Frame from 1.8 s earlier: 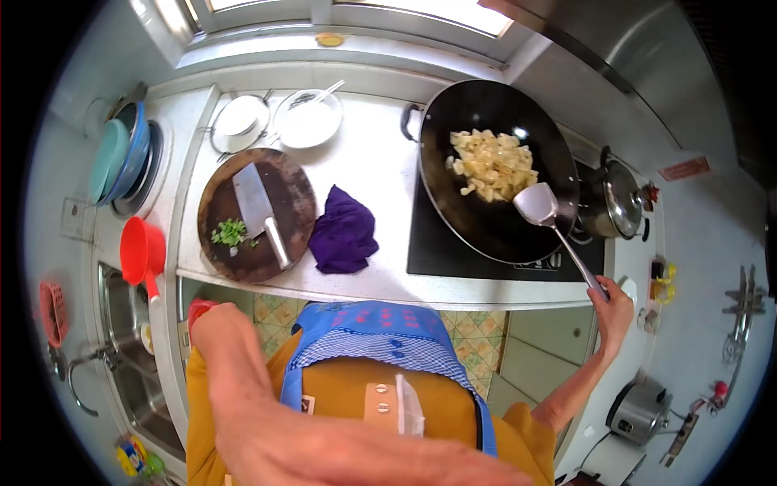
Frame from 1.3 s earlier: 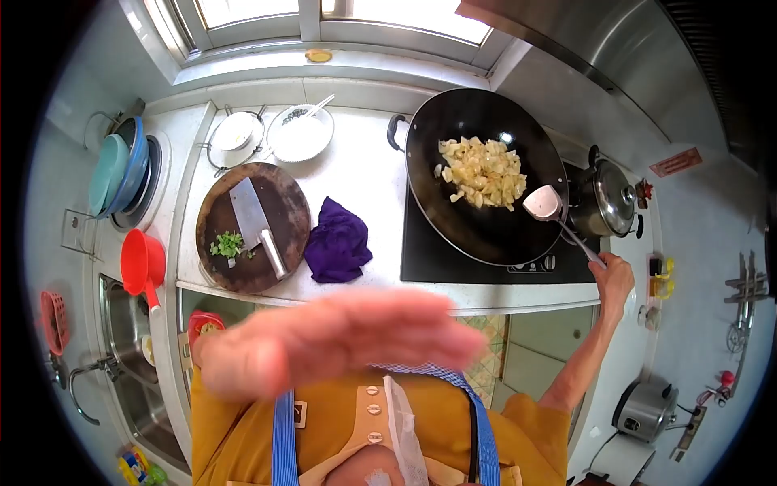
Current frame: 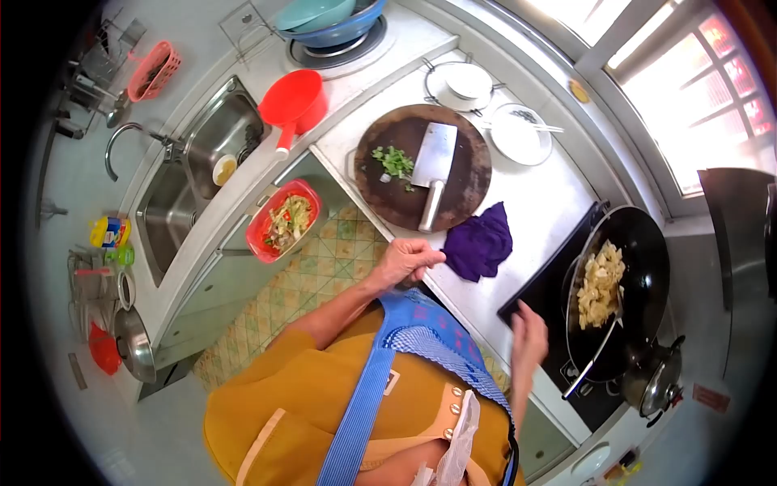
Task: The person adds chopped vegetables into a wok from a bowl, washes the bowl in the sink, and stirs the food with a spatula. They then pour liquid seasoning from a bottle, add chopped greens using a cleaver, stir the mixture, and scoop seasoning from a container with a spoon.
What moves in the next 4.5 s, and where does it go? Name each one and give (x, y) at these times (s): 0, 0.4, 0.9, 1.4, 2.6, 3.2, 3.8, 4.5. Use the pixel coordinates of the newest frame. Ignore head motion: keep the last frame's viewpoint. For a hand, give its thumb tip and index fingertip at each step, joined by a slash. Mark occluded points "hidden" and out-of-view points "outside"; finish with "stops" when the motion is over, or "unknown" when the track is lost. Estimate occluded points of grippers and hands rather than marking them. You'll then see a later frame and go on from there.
long metal spatula: (603, 343) (603, 343) (603, 343) (603, 343) (603, 343) (603, 343) (603, 343) (634, 377)
steel cleaver: (435, 166) (438, 162) (428, 197) (411, 182) (585, 378) (468, 196) (428, 177) (428, 177)
chopped greens: (395, 163) (395, 163) (403, 166) (410, 149) hidden (642, 318) stops
left hand: (439, 257)/(434, 263) (371, 160)/(364, 143) (400, 160)/(398, 139) (414, 157)/(411, 138) (634, 293)/(658, 289) (607, 172)/(622, 184) (622, 319)/(612, 314) (464, 299)/(454, 298)
right hand: (517, 320)/(526, 305) (435, 209)/(453, 192) (414, 246)/(426, 230) (407, 241)/(424, 218) (531, 409)/(545, 406) (464, 254)/(475, 244) (565, 365)/(590, 362) (645, 422)/(645, 412)

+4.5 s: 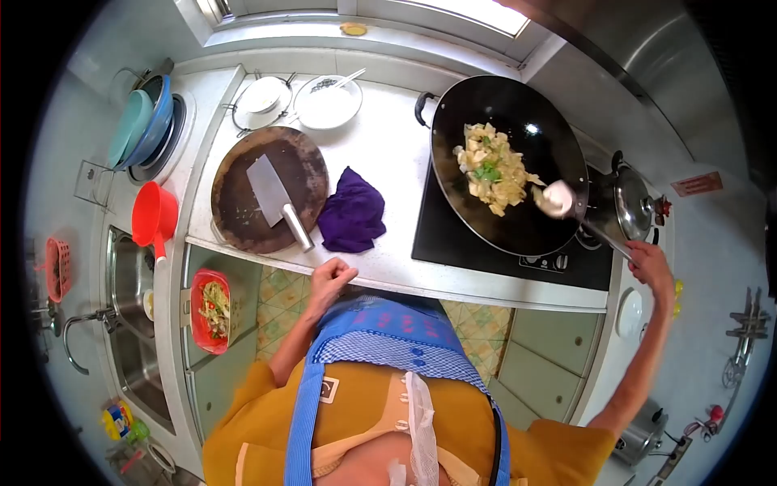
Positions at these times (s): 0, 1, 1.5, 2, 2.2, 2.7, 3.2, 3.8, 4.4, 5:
long metal spatula: (585, 221) (554, 204) (576, 200) (545, 203) (539, 237) (530, 245) stops
left hand: (356, 270)/(348, 276) (385, 286)/(384, 279) (371, 289)/(369, 280) (370, 282)/(369, 273) (391, 277)/(390, 268) (474, 302)/(474, 297) (578, 333)/(576, 330) (615, 332)/(613, 330) stops
right hand: (632, 253)/(625, 245) (586, 239)/(582, 223) (615, 223)/(607, 211) (592, 259)/(579, 230) (564, 303)/(562, 274) (576, 300)/(584, 290) (657, 353)/(658, 353) (658, 346)/(659, 344) stops

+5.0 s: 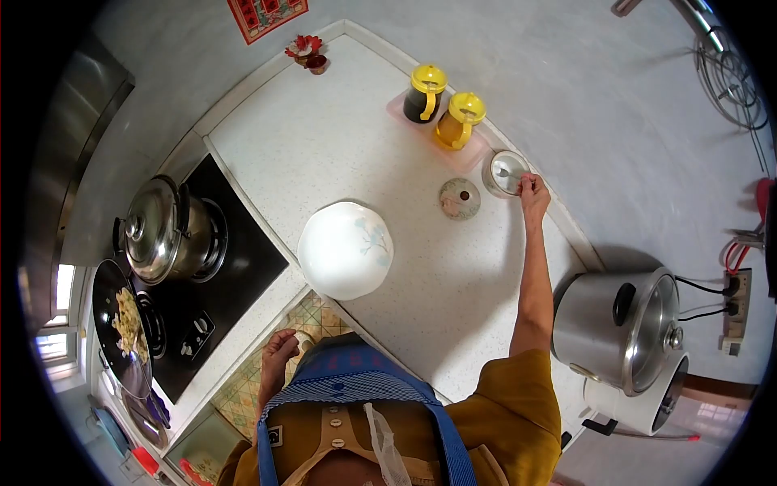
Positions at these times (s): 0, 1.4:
small seasoning spoon: (511, 175) (401, 163)
left hand: (293, 340)/(294, 334) (261, 358)/(262, 350)
right hand: (526, 176)/(522, 177) (430, 164)/(426, 159)

